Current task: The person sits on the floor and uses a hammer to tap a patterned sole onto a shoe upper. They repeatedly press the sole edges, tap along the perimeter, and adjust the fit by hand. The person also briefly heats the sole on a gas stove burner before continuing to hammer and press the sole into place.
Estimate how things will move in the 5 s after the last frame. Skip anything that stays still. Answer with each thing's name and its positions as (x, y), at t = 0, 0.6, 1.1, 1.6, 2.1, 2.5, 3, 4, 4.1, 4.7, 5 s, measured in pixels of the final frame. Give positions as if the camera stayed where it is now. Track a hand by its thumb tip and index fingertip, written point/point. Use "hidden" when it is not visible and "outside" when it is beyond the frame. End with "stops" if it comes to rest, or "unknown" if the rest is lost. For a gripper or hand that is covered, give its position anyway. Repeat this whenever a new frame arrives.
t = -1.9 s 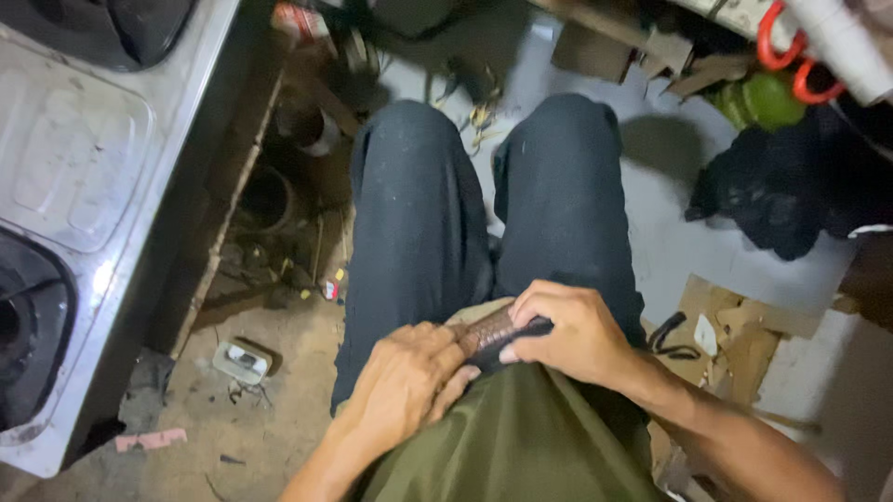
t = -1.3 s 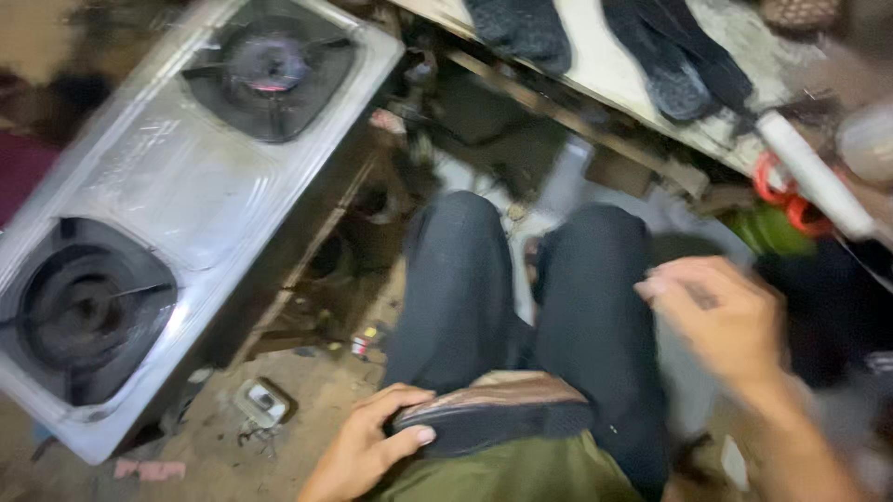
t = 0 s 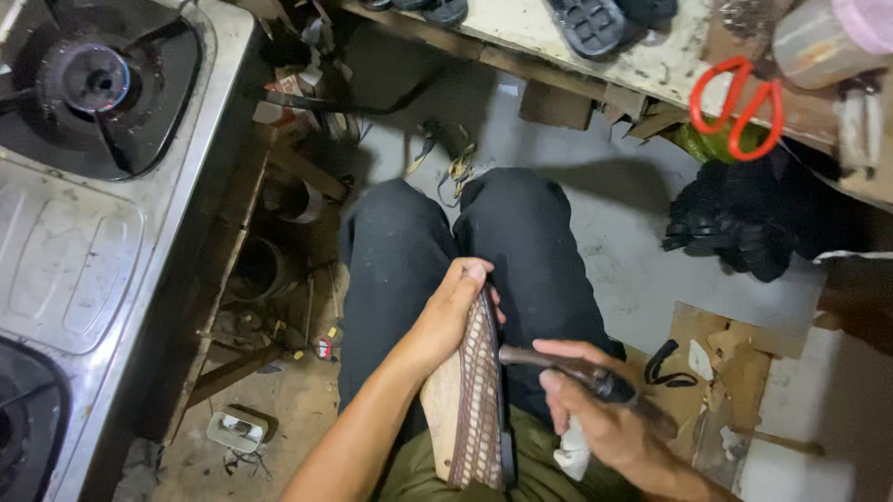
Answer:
brown woven shoe with black sole: (474, 390) (466, 330) (478, 331) (522, 402) outside (537, 460) outside (548, 430) (569, 448) (478, 356) (482, 342)
hammer with white-wrapped handle: (589, 397) (561, 302) (571, 275) (671, 455) outside outside outside (726, 477) (696, 470) outside outside
left hand: (475, 269)/(492, 270) (510, 309)/(486, 251) (511, 315)/(489, 255) (552, 437)/(543, 365) outside/(574, 470) (553, 496)/(568, 415) outside/(597, 480) (578, 479)/(575, 335) outside/(584, 338) (460, 351)/(519, 363) (460, 330)/(508, 348)
right hand: (545, 373)/(535, 344) (539, 308)/(528, 298) (532, 278)/(518, 278) (593, 433)/(581, 388) outside/(587, 460) outside/(594, 457) outside/(602, 496) (633, 442)/(614, 382) (612, 452)/(603, 379) outside/(550, 455) (547, 496)/(546, 455)

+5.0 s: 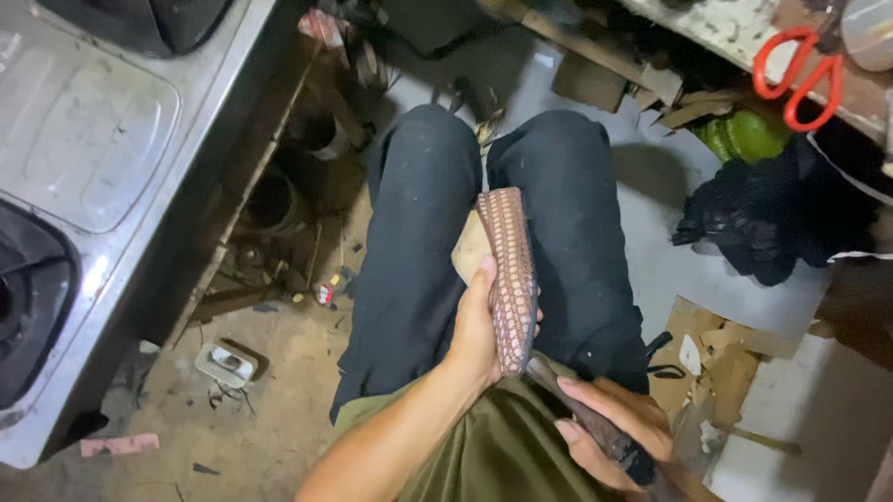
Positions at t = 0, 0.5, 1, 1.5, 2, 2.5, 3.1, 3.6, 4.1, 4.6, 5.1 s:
brown woven shoe with black sole: (505, 276) (494, 276) (494, 286) (508, 283) (510, 322) (499, 302) (501, 279) (497, 300) (514, 273) (528, 298) (536, 361)
hammer with white-wrapped handle: (614, 439) (610, 374) (612, 352) (614, 320) (620, 356) (621, 300) (630, 255) (647, 327) (621, 361) (701, 369) (703, 422)
left hand: (484, 262)/(530, 285) (476, 272)/(508, 287) (475, 285)/(520, 315) (493, 284)/(536, 301) (511, 233)/(525, 226) (515, 222)/(515, 228) (512, 218)/(503, 232) (501, 193)/(495, 210) (524, 191)/(525, 195) (550, 345)/(538, 259) (555, 428)/(541, 335)
right hand: (561, 420)/(567, 380) (551, 362)/(552, 333) (568, 337)/(558, 320) (580, 304)/(571, 325) (588, 339)/(566, 324) (566, 299)/(550, 297) (562, 271)/(544, 268) (600, 312)/(574, 298) (576, 360)/(560, 347) (620, 388)/(599, 336) (628, 445)/(610, 394)

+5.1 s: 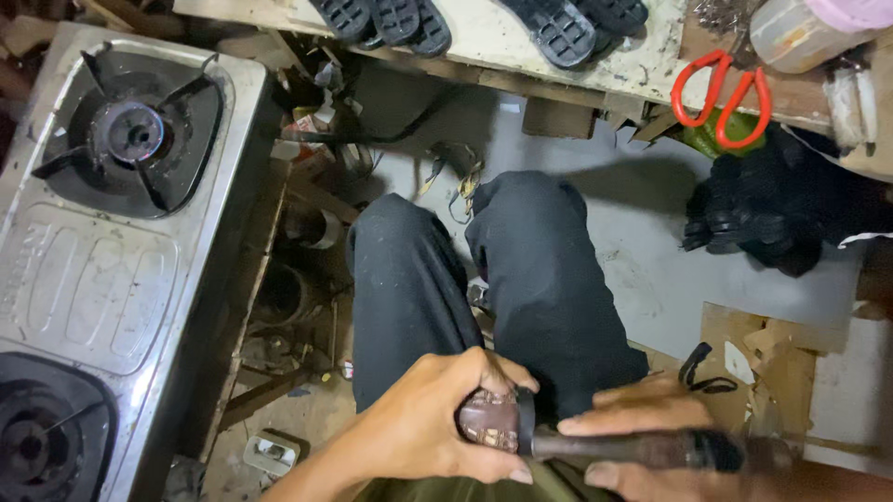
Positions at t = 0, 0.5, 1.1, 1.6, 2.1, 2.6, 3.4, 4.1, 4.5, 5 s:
brown woven shoe with black sole: (495, 420) (501, 441) (467, 399) (489, 332) (485, 317) (485, 326) (491, 331) (472, 276) (471, 240) (465, 247)
hammer with white-wrapped handle: (677, 450) (693, 439) (554, 462) (645, 429) (620, 392) (634, 399) (620, 346) (602, 417) (542, 319) (548, 272)
left hand: (521, 482)/(496, 393) outside/(504, 417) (394, 377)/(461, 399) (469, 342)/(512, 337) (476, 341)/(493, 330) (475, 351)/(504, 349) (481, 358)/(505, 352) (437, 395)/(419, 302) (407, 272)/(405, 244) (414, 267)/(409, 242)
right hand: (612, 484)/(583, 435) (600, 464)/(566, 412) outside/(517, 462) (600, 417)/(581, 382) (561, 405)/(540, 386) (568, 405)/(557, 392) (552, 366)/(546, 379) (587, 430)/(577, 378) (537, 353)/(528, 290) (545, 308)/(572, 292)

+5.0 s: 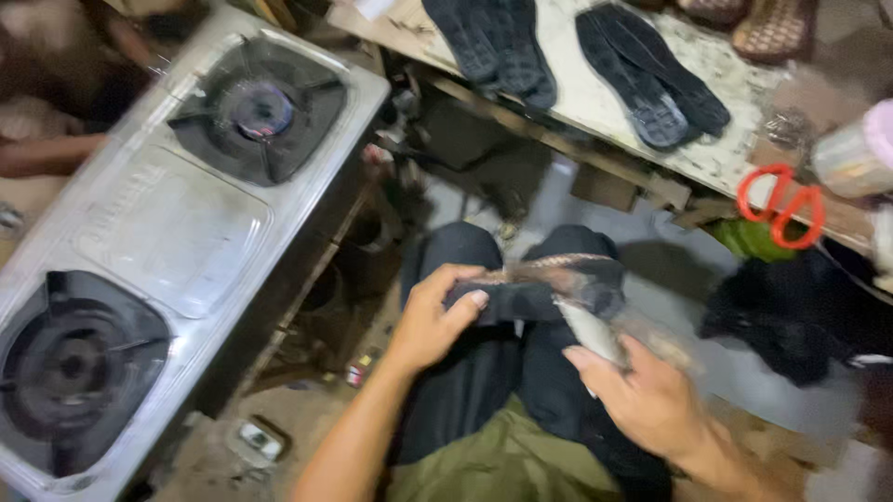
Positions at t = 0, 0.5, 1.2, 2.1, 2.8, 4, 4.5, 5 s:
brown woven shoe with black sole: (530, 290) (533, 291) (540, 289) (547, 288) (548, 295) (545, 286) (517, 274) (532, 268)
hammer with white-wrapped handle: (593, 330) (675, 362) (597, 352) (699, 393) (617, 342) (729, 450) (604, 332) (555, 326)
left hand: (481, 297)/(478, 274) (480, 293)/(480, 275) (487, 293)/(490, 274) (512, 323)/(525, 255) (515, 329)/(524, 280) (524, 317)/(548, 247) (495, 301)/(465, 231) (490, 296)/(464, 242)
right hand: (587, 363)/(610, 354) (612, 389)/(608, 351) (576, 369)/(587, 340) (657, 421)/(657, 384) (601, 369)/(615, 346) (632, 433)/(632, 414) (576, 349)/(591, 334) (526, 348)/(533, 333)

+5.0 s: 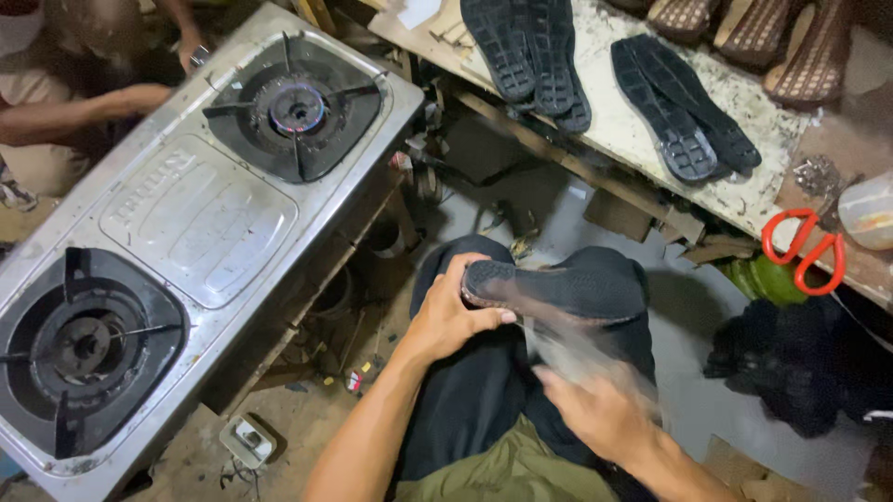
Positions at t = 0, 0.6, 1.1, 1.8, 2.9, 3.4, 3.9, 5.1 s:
brown woven shoe with black sole: (551, 294) (544, 291) (551, 294) (543, 305) (544, 404) (521, 414) (523, 416) outside
hammer with white-wrapped handle: (572, 356) (625, 333) (730, 385) (790, 265) (811, 250) stops
left hand: (506, 318)/(485, 261) (505, 306)/(486, 256) (503, 307)/(490, 261) (497, 314)/(481, 256) (529, 356)/(530, 307) (508, 337)/(522, 311) (509, 351)/(517, 312) (497, 295)/(508, 292)
right hand: (539, 376)/(548, 361) (614, 371)/(622, 363) (688, 419)/(690, 402) (767, 289)/(808, 256) (519, 442)/(546, 371) (548, 421)/(538, 389) (546, 428)/(543, 394) outside

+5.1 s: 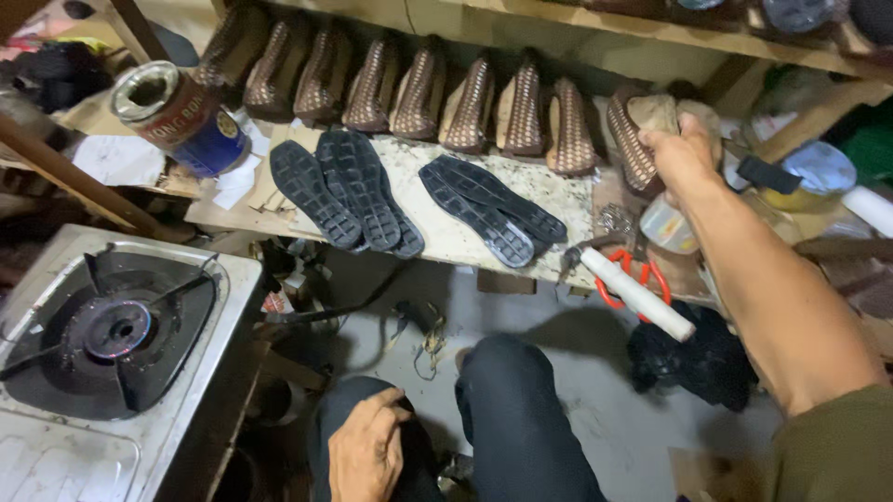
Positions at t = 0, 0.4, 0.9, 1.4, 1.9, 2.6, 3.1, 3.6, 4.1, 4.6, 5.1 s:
brown woven shoe upper on wooden last: (569, 128) (569, 128) (569, 128) (569, 128) (539, 218) (165, 260) (74, 231) (6, 393) (65, 186) outside outside
left hand: (393, 423)/(401, 416) (385, 410)/(392, 381) (383, 412)/(391, 384) (389, 410)/(396, 382) (443, 411)/(426, 373) (185, 340)/(153, 330) (54, 279)/(29, 267) outside (46, 234)/(6, 214) outside outside
right hand: (639, 129)/(667, 104) (623, 98)/(655, 74) (661, 119)/(673, 98) (567, 137)/(589, 121) (587, 264)/(582, 232) (486, 461)/(475, 434) (476, 460)/(466, 432) (474, 465)/(461, 435) (477, 465)/(469, 438) (475, 474)/(467, 447) (474, 275)/(472, 255)

